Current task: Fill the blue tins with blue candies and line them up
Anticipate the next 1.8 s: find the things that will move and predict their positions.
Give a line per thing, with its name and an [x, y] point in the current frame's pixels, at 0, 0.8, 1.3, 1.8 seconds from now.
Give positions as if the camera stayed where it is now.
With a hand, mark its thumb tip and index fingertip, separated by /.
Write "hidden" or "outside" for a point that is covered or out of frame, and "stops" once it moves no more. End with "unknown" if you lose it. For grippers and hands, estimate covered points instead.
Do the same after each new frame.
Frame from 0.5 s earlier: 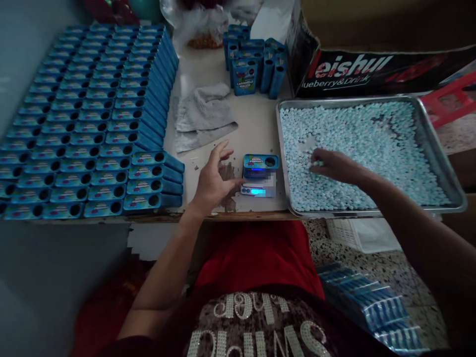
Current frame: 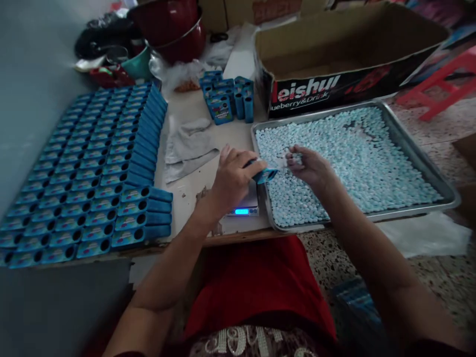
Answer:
blue candy tin: [261, 173] [269, 148] [263, 148] [235, 171]
small clear plastic scoop: [280, 162] [279, 149] [278, 151] [278, 156]
left hand: [250, 169]/[267, 166] [264, 155]/[275, 156] [256, 155]/[269, 155] [238, 183]/[227, 171]
right hand: [282, 144]/[291, 150] [290, 144]/[288, 147] [288, 148]/[286, 148] [283, 164]/[282, 156]

